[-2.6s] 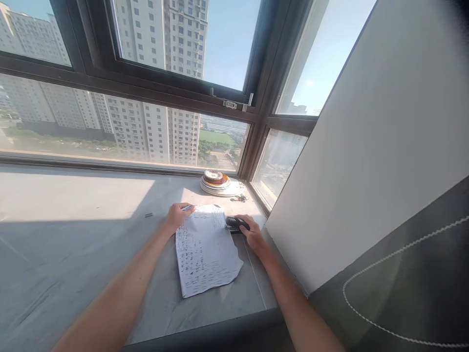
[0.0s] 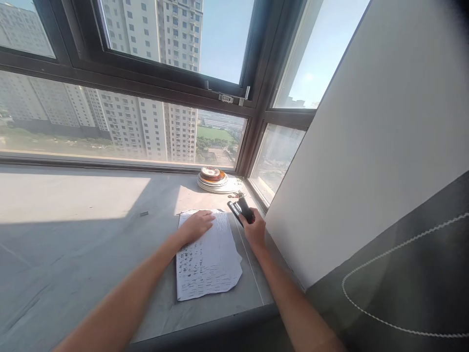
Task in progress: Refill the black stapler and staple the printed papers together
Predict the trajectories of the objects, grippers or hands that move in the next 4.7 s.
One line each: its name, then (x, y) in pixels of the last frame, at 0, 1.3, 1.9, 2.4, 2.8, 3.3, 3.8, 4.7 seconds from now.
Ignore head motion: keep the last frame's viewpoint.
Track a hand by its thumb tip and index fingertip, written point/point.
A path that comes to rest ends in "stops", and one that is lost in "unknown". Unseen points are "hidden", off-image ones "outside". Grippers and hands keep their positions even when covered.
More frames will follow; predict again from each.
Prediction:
black stapler: (242, 211) (207, 218) (207, 218) (206, 209) (208, 209) (212, 216) (206, 227) (207, 232)
printed white papers: (207, 255) (211, 235) stops
strip of staples: hidden hidden hidden hidden hidden (185, 197) (191, 201) (207, 214)
left hand: (210, 222)/(216, 219) (197, 199)/(204, 207) (187, 196)/(196, 203) (187, 194)/(199, 199) (198, 202)/(202, 204) (186, 195)/(188, 196) (195, 199)/(194, 198) (208, 216)/(205, 216)
right hand: (240, 215)/(244, 211) (220, 206)/(219, 213) (217, 206)/(213, 210) (216, 212)/(203, 207) (217, 212)/(203, 209) (211, 219)/(215, 218) (205, 232)/(210, 227) (207, 217)/(207, 215)

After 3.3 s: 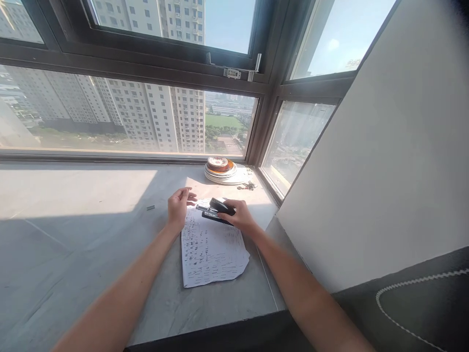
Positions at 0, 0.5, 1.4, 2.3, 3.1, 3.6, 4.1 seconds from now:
black stapler: (219, 211) (213, 223) (214, 228) stops
strip of staples: (190, 191) (196, 196) (213, 209) (214, 207) (250, 203) stops
left hand: (190, 188)/(193, 190) (200, 193)/(199, 192) (214, 212)/(212, 211) (214, 210)/(213, 209) (201, 198)/(198, 204) stops
right hand: (218, 214)/(222, 213) (211, 229)/(217, 223) (214, 213)/(214, 211) (217, 210)/(214, 210) (253, 203)/(250, 204) stops

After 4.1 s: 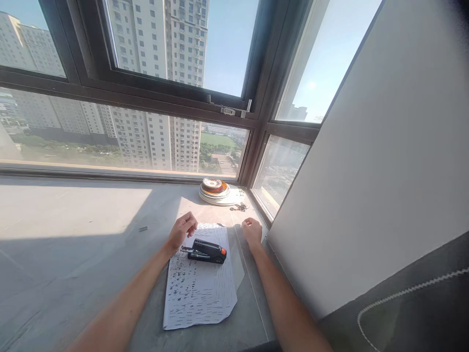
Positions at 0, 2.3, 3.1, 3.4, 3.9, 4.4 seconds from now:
black stapler: (207, 251) (207, 251) (203, 262) (206, 278) (209, 272) (208, 272)
strip of staples: (143, 229) hidden hidden hidden (182, 268) (187, 277)
left hand: (196, 220)/(193, 227) (141, 253)/(151, 246) unknown
right hand: (245, 225)/(242, 225) (248, 221)/(246, 221) (206, 277)/(200, 254) (212, 297)/(204, 272) (215, 291)/(209, 268) (216, 294)/(207, 273)

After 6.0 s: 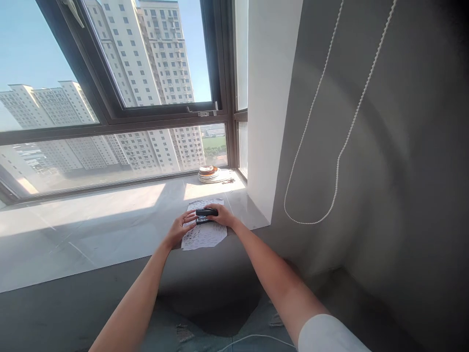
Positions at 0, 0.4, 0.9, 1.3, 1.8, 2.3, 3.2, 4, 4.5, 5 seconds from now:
black stapler: (207, 215) (222, 201) (225, 206) (227, 209) (231, 209) (228, 209) (229, 209) (227, 208) (241, 194) (204, 213)
left hand: (198, 224)/(197, 210) (197, 222)/(198, 216) (197, 222)/(198, 216) (198, 223)/(199, 217) (200, 226)/(200, 221) (200, 226)/(199, 221) (196, 226)/(198, 222) (197, 224)/(198, 221) (199, 223)/(200, 218) (202, 224)/(192, 210)
right hand: (207, 218)/(203, 209) (224, 204)/(222, 197) unknown

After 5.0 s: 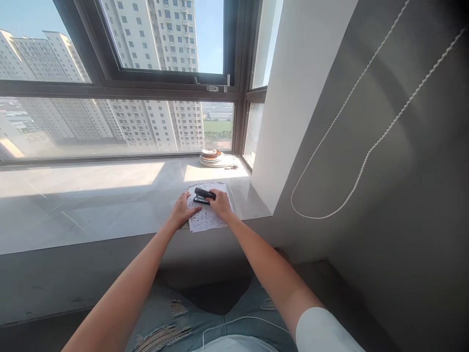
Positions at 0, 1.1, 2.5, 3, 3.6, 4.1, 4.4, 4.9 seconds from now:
black stapler: (204, 197) (204, 199) (214, 193) stops
left hand: (201, 207)/(192, 192) (194, 199)/(190, 195) (200, 197)/(197, 192) (204, 202)/(200, 198) (206, 202)/(204, 201) stops
right hand: (206, 198)/(205, 193) (208, 203)/(205, 195) (217, 197)/(217, 190) (201, 204)/(201, 204) stops

